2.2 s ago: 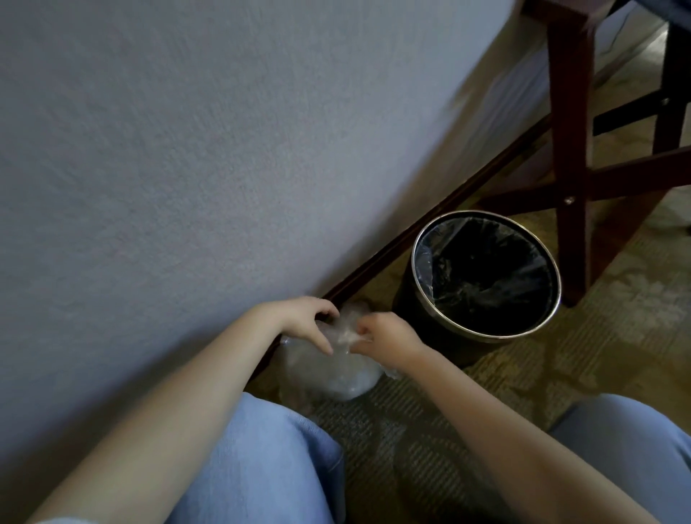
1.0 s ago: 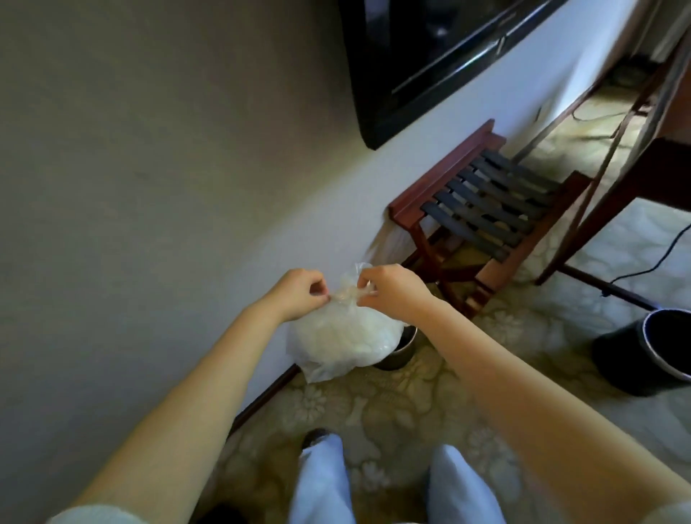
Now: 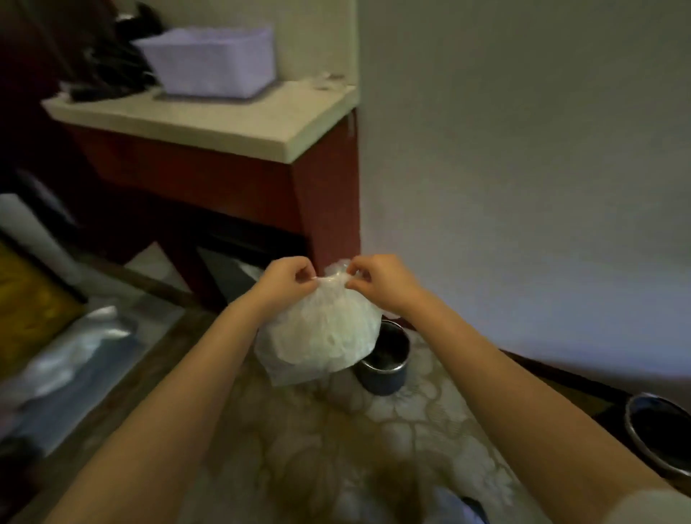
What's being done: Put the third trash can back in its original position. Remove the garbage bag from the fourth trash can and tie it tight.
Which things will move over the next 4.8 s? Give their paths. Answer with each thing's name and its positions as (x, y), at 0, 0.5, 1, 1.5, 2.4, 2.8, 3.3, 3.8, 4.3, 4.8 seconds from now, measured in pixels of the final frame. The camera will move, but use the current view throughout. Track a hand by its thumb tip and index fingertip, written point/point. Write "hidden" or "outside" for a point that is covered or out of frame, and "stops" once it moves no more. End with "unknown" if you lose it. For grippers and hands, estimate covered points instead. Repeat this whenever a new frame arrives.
tied white garbage bag: (321, 331) (79, 341) outside outside outside outside outside outside hidden hidden
left hand: (319, 280)/(314, 284) (41, 312)/(35, 309) outside outside outside outside outside outside outside outside
right hand: (345, 282)/(347, 275) (55, 279)/(61, 275) outside outside outside outside outside outside outside outside

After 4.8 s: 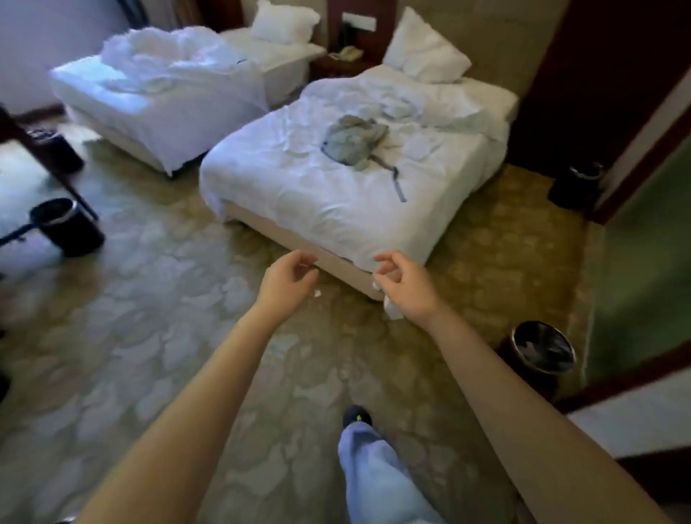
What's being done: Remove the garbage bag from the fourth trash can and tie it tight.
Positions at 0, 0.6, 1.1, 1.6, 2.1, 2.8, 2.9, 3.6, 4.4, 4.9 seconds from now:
black trash can shell with chrome rim: (67, 227) (67, 227) (67, 227) (67, 227) (67, 227) (67, 227) (67, 227) (64, 226) (65, 227) (52, 212)
left hand: (317, 271)/(316, 262) (128, 234)/(121, 230) (5, 187)/(5, 185) outside outside outside outside (33, 214)/(30, 213) (34, 223)/(25, 217) (16, 203)/(8, 197)
right hand: (374, 275)/(374, 264) (176, 213)/(170, 209) (57, 172)/(51, 170) (4, 132)/(0, 131) outside outside outside (64, 201)/(65, 197) (71, 205)/(71, 201) (56, 184)/(54, 180)

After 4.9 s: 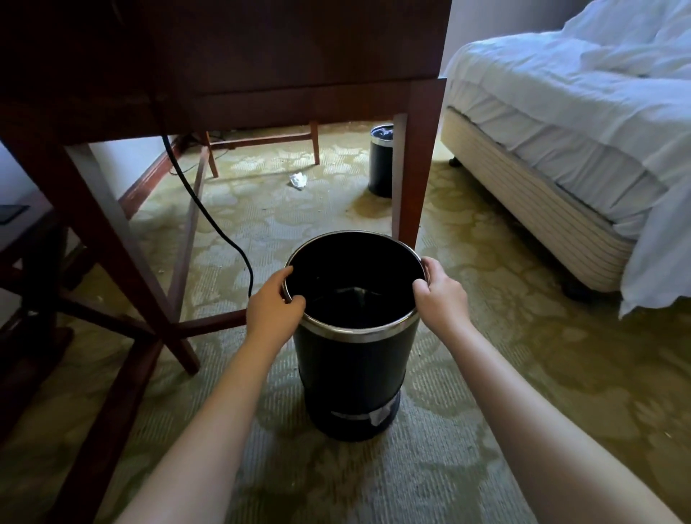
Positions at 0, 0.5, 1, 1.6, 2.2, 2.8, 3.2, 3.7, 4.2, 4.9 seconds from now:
black trash can shell with chrome rim: (352, 330) (357, 284) (426, 228) (504, 295) (495, 320) stops
translucent garbage bag with tissues: (367, 415) (367, 415) (367, 415) (367, 415) (367, 415) (423, 336) (361, 364) (356, 382) (352, 378) (357, 385)
left hand: (298, 295)/(294, 265) (299, 243)/(284, 201) (375, 181)/(370, 130) (461, 261)/(467, 232) (470, 311)/(458, 298) (370, 293)/(365, 289) (335, 341)/(333, 342) (347, 374)/(329, 379) (319, 335)/(311, 345) (351, 366)/(349, 363)
right hand: (420, 278)/(419, 257) (440, 227)/(440, 197) (544, 189)/(540, 157) (596, 283)/(603, 266) (542, 320)/(552, 312) (409, 314)/(408, 303) (349, 378)/(369, 364) (369, 354)/(385, 355) (362, 406)/(363, 376) (385, 354)/(391, 360)

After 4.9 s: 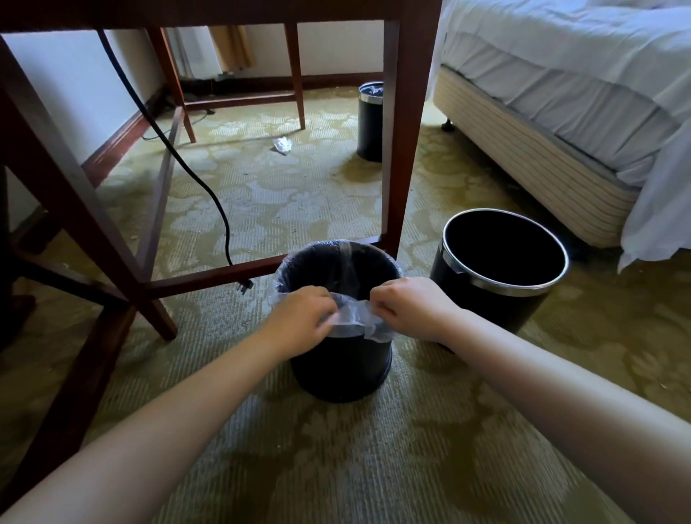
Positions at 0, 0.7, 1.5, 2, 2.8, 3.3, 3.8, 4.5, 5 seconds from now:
left hand: (339, 317)/(336, 315) (323, 240)/(307, 259) (313, 232)/(292, 253) (308, 272)/(288, 266) (309, 294)/(306, 295) (311, 212)/(319, 221) (311, 246)/(302, 248) (308, 274)/(290, 269) (306, 255)/(291, 254)
right hand: (376, 303)/(383, 309) (383, 256)/(383, 256) (367, 236)/(385, 258) (371, 269)/(390, 267) (349, 244)/(364, 255) (341, 235)/(338, 231) (387, 223)/(379, 214) (378, 279)/(392, 266) (332, 239)/(339, 233)

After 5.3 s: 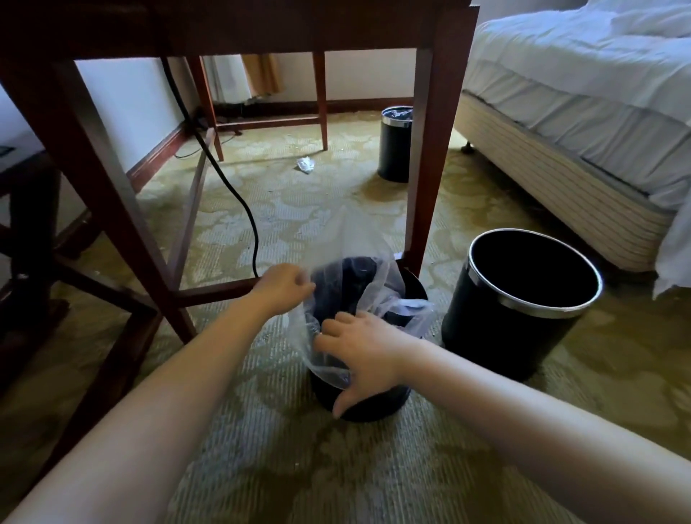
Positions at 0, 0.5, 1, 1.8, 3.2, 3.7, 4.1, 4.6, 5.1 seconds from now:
translucent garbage bag with tissues: (354, 303) (364, 300) (359, 308) (368, 306) (356, 307) (356, 320) (364, 318) (371, 319) (372, 315)
left hand: (312, 284)/(302, 296) (351, 291)/(338, 273) (316, 277)/(312, 281) (375, 265)/(375, 251) (330, 278)/(320, 273) (331, 261)/(335, 276) (342, 271)/(341, 256) (361, 294)/(367, 290) (387, 298)/(375, 266)
right hand: (330, 402)/(316, 345) (365, 256)/(362, 260) (343, 303)/(324, 257) (329, 238)/(336, 239) (374, 275)/(386, 268) (371, 299)/(372, 296) (371, 273)/(371, 264) (383, 276)/(385, 281) (389, 261)/(387, 261)

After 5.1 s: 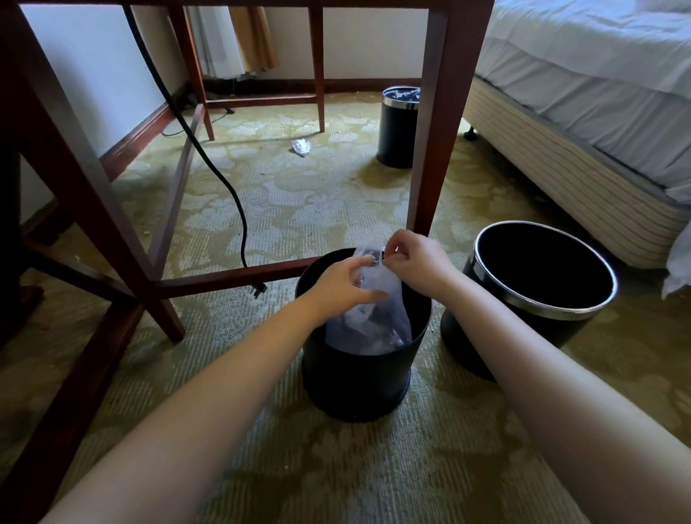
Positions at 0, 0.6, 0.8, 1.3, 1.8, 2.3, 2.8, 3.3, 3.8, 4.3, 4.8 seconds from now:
translucent garbage bag with tissues: (369, 313) (368, 318) (369, 319) (366, 318) (359, 314) (352, 317) (355, 318) (357, 319) stops
left hand: (386, 295)/(374, 259) (388, 288)/(374, 292) (380, 299)/(373, 292) (370, 301)/(374, 293) (361, 270)/(353, 271) (347, 276)/(342, 269) (360, 285)/(357, 271) (348, 283)/(355, 274) (352, 278)/(358, 270) (364, 282)/(371, 276) (357, 288)/(357, 279)
right hand: (390, 254)/(387, 255) (382, 264)/(372, 265) (382, 274)/(382, 284) (381, 277)/(365, 265) (376, 272)/(379, 278) (356, 295)/(379, 310) (368, 292)/(371, 268) (366, 302)/(382, 300) (375, 295)/(392, 298) (383, 292)/(364, 279) (378, 280)/(373, 285)

